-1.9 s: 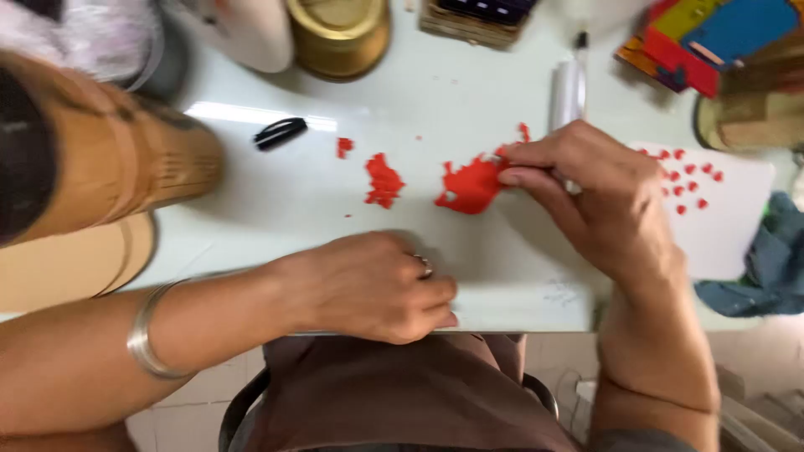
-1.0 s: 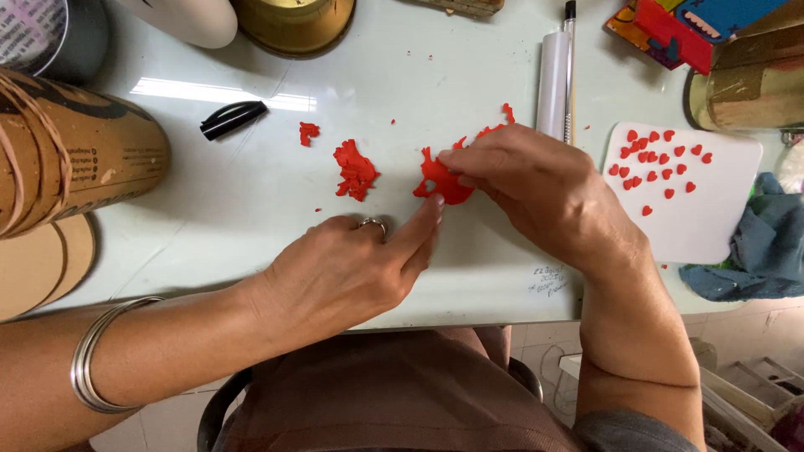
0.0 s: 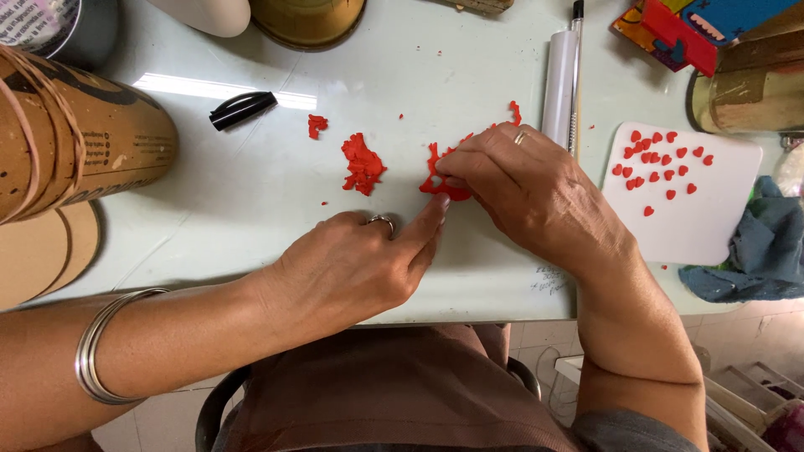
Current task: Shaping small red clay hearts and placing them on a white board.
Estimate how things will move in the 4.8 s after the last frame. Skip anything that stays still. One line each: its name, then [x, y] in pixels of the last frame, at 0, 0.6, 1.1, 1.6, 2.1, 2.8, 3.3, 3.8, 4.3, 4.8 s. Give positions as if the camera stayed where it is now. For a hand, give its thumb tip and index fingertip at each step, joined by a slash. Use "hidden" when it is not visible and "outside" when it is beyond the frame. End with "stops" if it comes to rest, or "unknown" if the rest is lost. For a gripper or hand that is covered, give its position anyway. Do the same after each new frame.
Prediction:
small metal heart cutter: hidden hidden [469, 169] [472, 166] [496, 248] hidden hidden hidden [478, 233] [485, 194]
left hand: [375, 240]/[433, 217] [378, 240]/[436, 219] [368, 236]/[434, 221] [446, 206]/[445, 157] [450, 254]/[474, 227] unknown
right hand: [468, 168]/[443, 166] [461, 168]/[441, 163] [491, 169]/[474, 159] [485, 175]/[478, 155] [498, 270]/[504, 259] [548, 308]/[559, 299] [532, 334]/[528, 311] [537, 339]/[511, 319] [476, 252]/[494, 215] [496, 210]/[493, 178]

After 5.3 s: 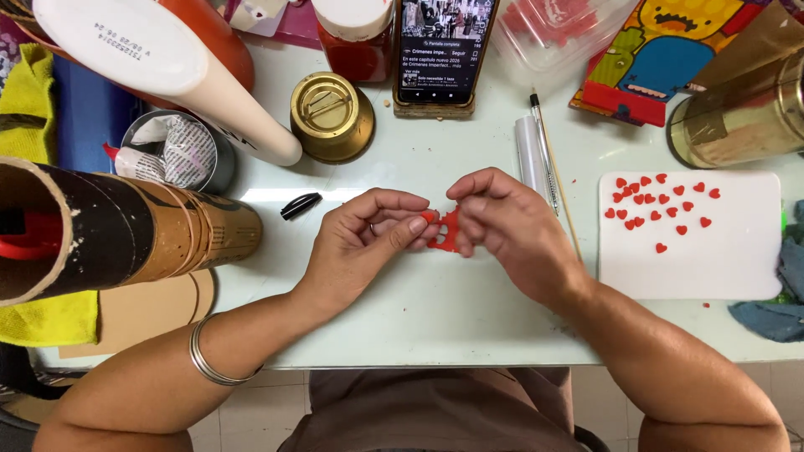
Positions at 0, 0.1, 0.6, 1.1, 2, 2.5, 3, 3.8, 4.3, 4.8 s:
small metal heart cutter: hidden hidden hidden hidden hidden hidden hidden hidden [747, 252] [723, 233]
small red clay heart: [430, 217] [430, 219] [433, 230] [431, 223] [432, 226] [435, 229] [436, 230] [542, 225] [682, 230] hidden
left hand: [422, 226]/[427, 204] [423, 228]/[427, 209] [425, 236]/[423, 218] [423, 230]/[418, 212] [433, 234]/[432, 219] [424, 237]/[424, 219] [432, 235]/[434, 219] [421, 251]/[417, 242] [428, 260]/[425, 251] [439, 235]/[437, 232]
right hand: [471, 205]/[453, 193] [451, 216]/[446, 196] [442, 227]/[435, 222] [452, 212]/[448, 207] [438, 227]/[437, 219] [447, 230]/[448, 221] [443, 227]/[436, 227] [544, 225]/[552, 219] [687, 231]/[689, 239] [684, 221]/[694, 220]

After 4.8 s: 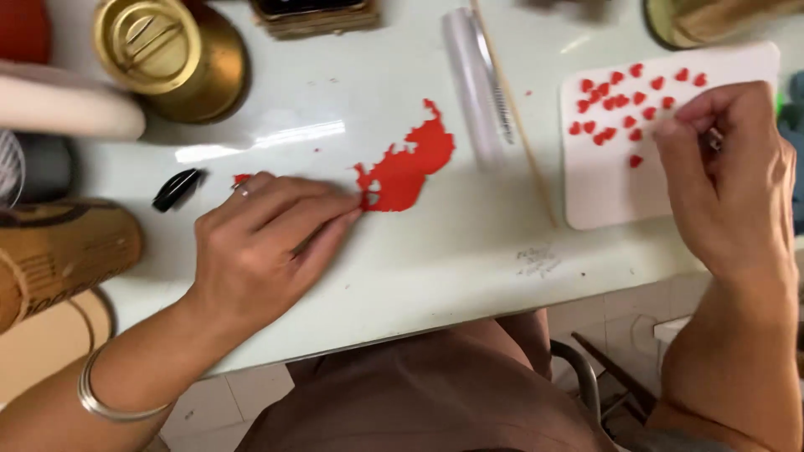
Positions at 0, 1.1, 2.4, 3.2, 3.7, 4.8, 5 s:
white lotion bottle with orange label: [65, 107] outside outside [484, 192] [610, 45] outside [67, 92]
black bottle cap: hidden hidden [280, 202] [283, 179] [277, 203] hidden hidden
left hand: [357, 206]/[353, 204] [300, 336]/[294, 324] [295, 231]/[287, 158] [296, 236]/[292, 180] [254, 231]/[302, 139] [348, 401]/[309, 373] [346, 331]/[309, 337]
right hand: [666, 128]/[678, 125] outside outside [456, 211]/[458, 86] [677, 157]/outside [111, 73]/outside outside

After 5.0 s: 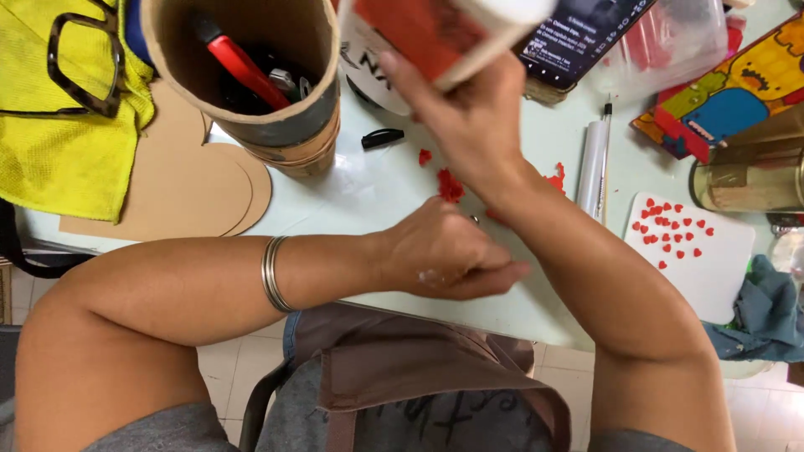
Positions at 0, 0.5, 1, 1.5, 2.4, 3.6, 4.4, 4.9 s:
small metal heart cutter: hidden [538, 159] [461, 239] [451, 236] [532, 193] [521, 195] [543, 190] [528, 199]
white lotion bottle with orange label: [421, 44] [392, 68] stops
left hand: [521, 270]/[471, 271] [501, 228]/[457, 233] [459, 248]/[452, 236] [470, 247]/[454, 231] [461, 204]/[457, 211] [474, 211]/[461, 209] [498, 205]/[487, 201] [498, 207]/[511, 186]
right hand: [388, 55]/[412, 16] [535, 169]/[527, 138] [482, 244]/[469, 241] [471, 246]/[468, 237] [544, 201]/[543, 202] [531, 198]/[529, 202] [559, 186]/[553, 200] [549, 198]/[538, 208]

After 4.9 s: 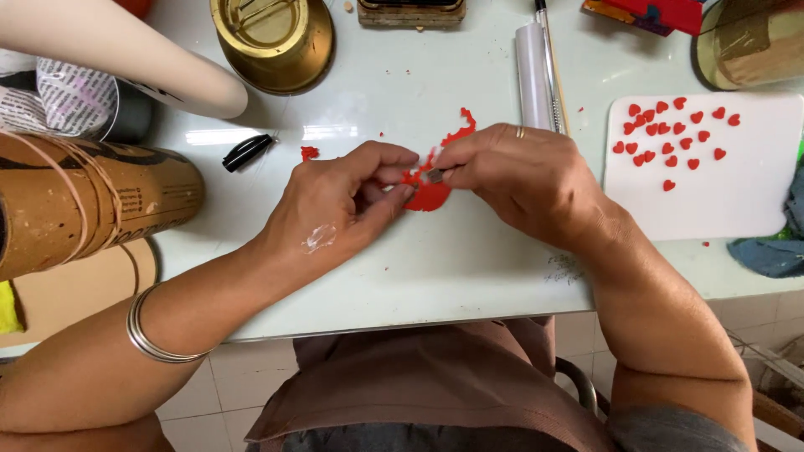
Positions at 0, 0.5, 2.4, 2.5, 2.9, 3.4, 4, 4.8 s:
small metal heart cutter: [433, 176] [436, 175] hidden hidden [472, 217] [473, 184] [466, 183] [506, 168]
small red clay heart: hidden hidden hidden hidden hidden hidden [452, 183] [446, 161]
flat red clay sheet: [432, 186] [450, 158] stops
left hand: [403, 195]/[413, 162] [426, 214]/[418, 171] outside outside/[413, 450] [457, 232]/[463, 209] [445, 195]/[452, 166] [447, 195]/[449, 167] [436, 162]/[445, 160]
right hand: [460, 166]/[448, 183] [447, 183]/[458, 171] [535, 267]/[547, 253] [555, 313]/[552, 275] [478, 246]/[490, 205] [482, 186]/[484, 174] [486, 185]/[477, 176] [518, 132]/[489, 136]

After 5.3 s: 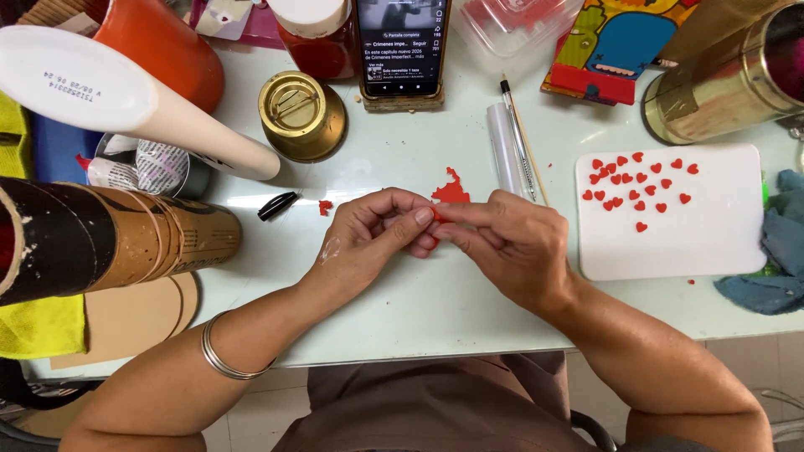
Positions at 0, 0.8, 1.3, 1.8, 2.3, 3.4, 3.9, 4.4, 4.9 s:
small red clay heart: [436, 215] [439, 221] [423, 194] [421, 195] [418, 190] [431, 212] [420, 193] [420, 192] [437, 209]
left hand: [430, 214]/[438, 215] [435, 230]/[441, 225] [415, 201]/[425, 197] [414, 198]/[429, 197] [410, 198]/[423, 198] [424, 215]/[432, 213] [412, 200]/[423, 199] [410, 199]/[422, 199] [423, 212]/[431, 206]
right hand: [443, 224]/[441, 200] [449, 219]/[444, 206] [446, 225]/[427, 197] [442, 225]/[427, 194] [437, 239]/[414, 211] [459, 262]/[434, 218] [479, 238]/[437, 200] [462, 244]/[436, 195] [447, 221]/[448, 197]

